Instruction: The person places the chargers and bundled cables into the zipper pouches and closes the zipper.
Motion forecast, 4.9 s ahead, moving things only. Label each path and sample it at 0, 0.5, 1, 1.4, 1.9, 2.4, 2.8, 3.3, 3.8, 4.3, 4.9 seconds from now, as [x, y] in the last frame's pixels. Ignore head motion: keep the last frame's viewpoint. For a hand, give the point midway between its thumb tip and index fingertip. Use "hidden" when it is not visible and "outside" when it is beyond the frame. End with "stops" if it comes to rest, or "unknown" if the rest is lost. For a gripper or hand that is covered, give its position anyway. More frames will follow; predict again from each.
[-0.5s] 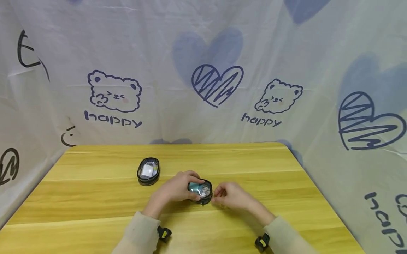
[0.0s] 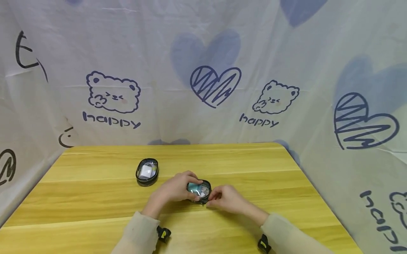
right hand: [206, 200] [207, 200] [208, 199] [206, 201] [208, 200] [212, 198] [212, 194] [209, 195] [208, 195] [209, 195] [212, 189]

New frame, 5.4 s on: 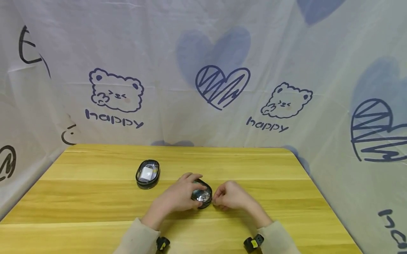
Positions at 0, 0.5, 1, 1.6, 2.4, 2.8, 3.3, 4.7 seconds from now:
right hand: [212, 198] [207, 201] [211, 197] [209, 201] [208, 201] [211, 197] [205, 202] [207, 201]

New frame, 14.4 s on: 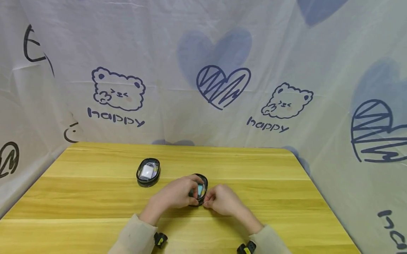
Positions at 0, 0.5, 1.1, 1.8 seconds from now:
left hand: [195, 198] [195, 198] [197, 196] [194, 182]
right hand: [203, 201] [207, 198] [206, 196] [198, 179]

